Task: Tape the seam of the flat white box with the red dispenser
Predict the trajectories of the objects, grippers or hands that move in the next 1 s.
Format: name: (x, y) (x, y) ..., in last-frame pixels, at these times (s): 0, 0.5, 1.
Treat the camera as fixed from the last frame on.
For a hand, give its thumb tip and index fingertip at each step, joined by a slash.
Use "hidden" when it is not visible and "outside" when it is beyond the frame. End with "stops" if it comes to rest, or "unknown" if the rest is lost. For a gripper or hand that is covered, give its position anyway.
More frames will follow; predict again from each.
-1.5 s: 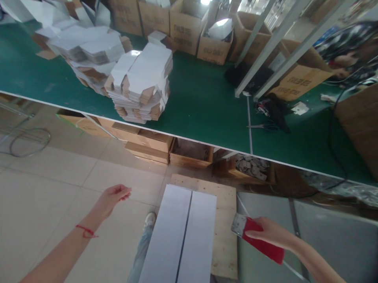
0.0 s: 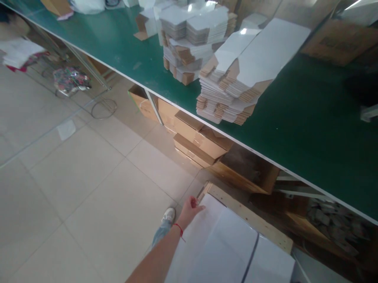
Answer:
left hand: (206, 206)/(197, 203) (202, 211)/(203, 209) unknown

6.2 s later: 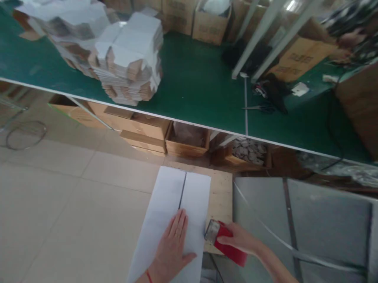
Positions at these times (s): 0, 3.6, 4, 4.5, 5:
red tape dispenser: (226, 241) hidden outside outside outside
left hand: (193, 255)/(186, 218) (193, 240)/(203, 221) (199, 281)/(196, 256) (124, 276)/outside (80, 253)/(82, 257)

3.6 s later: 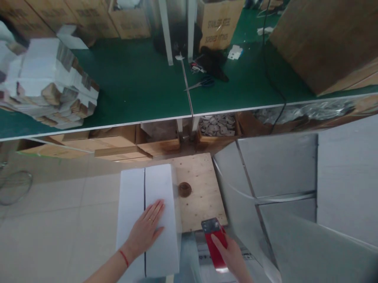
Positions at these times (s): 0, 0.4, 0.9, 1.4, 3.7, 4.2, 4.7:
red tape dispenser: hidden (178, 265) (167, 278) (193, 268) (187, 259) (192, 270) (225, 236)
left hand: (164, 224)/(166, 205) (159, 254)/(161, 236) (95, 272)/(98, 282) (61, 269)/(68, 272) (147, 280)/(135, 253) (166, 272)/(152, 243) (165, 267)/(162, 244)

